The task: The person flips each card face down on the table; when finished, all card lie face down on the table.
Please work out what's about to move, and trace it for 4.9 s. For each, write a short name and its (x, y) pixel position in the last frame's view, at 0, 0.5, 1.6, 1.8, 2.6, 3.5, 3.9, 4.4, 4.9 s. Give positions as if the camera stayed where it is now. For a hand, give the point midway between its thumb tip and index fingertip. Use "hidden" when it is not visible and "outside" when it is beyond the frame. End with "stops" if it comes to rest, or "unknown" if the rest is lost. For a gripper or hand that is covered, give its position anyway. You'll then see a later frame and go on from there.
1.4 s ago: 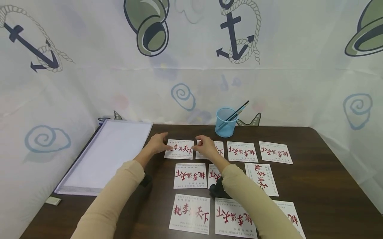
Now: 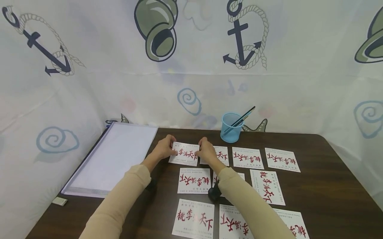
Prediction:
white card with red calligraphy: (184, 154) (184, 153) (182, 143) (182, 137) (182, 148) (180, 154) stops
left hand: (171, 146) (170, 142) (176, 128) (171, 129) (165, 145) (163, 150) (164, 151) (186, 146) (196, 147)
right hand: (192, 148) (193, 145) (182, 140) (188, 138) (190, 147) (188, 153) (190, 150) (220, 146) (221, 149)

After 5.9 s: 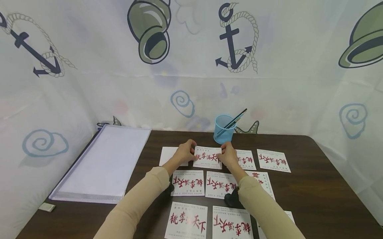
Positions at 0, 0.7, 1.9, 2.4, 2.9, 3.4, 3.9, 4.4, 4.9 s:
white card with red calligraphy: (208, 157) (206, 154) (198, 142) (204, 148) (205, 156) stops
left hand: (192, 151) (189, 144) (181, 138) (187, 147) (187, 154) (188, 156) (204, 151) (221, 153) (223, 154)
right hand: (214, 151) (213, 146) (207, 141) (212, 147) (212, 155) (213, 157) (237, 149) (244, 153) (244, 154)

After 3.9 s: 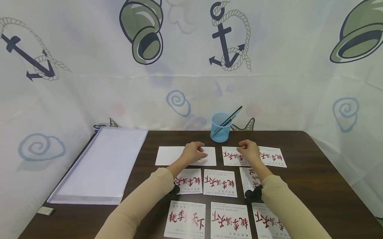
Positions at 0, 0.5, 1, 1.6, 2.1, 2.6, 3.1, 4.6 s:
white card with red calligraphy: (237, 156) (237, 156) (237, 156) (238, 155) (231, 153) (232, 142) (238, 145) (235, 156)
left hand: (201, 149) (217, 151) (219, 152) (220, 150) (215, 143) (226, 141) (217, 143) (216, 155)
right hand: (233, 146) (241, 150) (241, 151) (244, 146) (236, 144) (229, 152) (247, 146) (243, 156)

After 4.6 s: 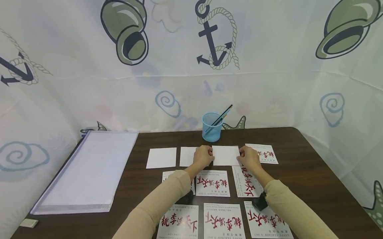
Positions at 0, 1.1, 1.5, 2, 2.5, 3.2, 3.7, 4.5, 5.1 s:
white card with red calligraphy: (262, 153) (262, 153) (262, 153) (260, 154) (261, 154) (261, 154) (262, 153) (263, 153) (254, 137)
left hand: (208, 155) (237, 149) (240, 149) (242, 148) (243, 149) (243, 151) (245, 150) (245, 144) (239, 137)
right hand: (234, 154) (266, 148) (265, 149) (264, 150) (264, 150) (264, 150) (265, 150) (267, 145) (245, 146)

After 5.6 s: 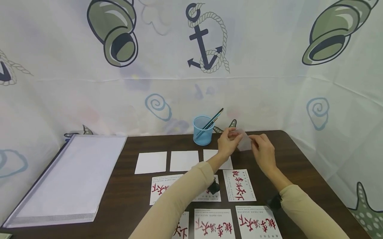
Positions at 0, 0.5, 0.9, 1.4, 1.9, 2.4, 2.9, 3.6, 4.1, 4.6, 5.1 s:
white card with red calligraphy: (244, 140) (244, 134) (246, 144) (249, 156) (250, 158) stops
left hand: (234, 132) (226, 139) (229, 145) (232, 156) (233, 158) (233, 160) (232, 156) (200, 151) (169, 169) (152, 181) (151, 184)
right hand: (246, 139) (255, 136) (256, 143) (256, 154) (258, 157) (257, 158) (258, 154) (212, 152) (184, 171) (175, 179) (176, 180)

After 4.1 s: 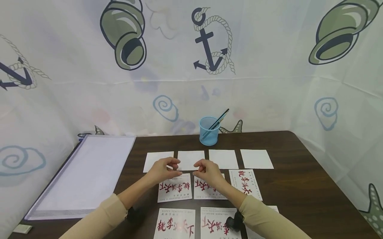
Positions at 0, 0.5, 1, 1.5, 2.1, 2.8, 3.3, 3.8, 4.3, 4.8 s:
white card with red calligraphy: (175, 188) (175, 188) (175, 188) (176, 189) (177, 174) (177, 157) (172, 158) (165, 181) (162, 188) (162, 189)
left hand: (176, 168) (159, 180) (159, 182) (160, 179) (161, 164) (166, 148) (154, 157) (146, 177) (144, 184) (145, 185)
right hand: (190, 169) (182, 177) (182, 179) (183, 178) (185, 164) (176, 156) (182, 158) (175, 181) (173, 188) (178, 183)

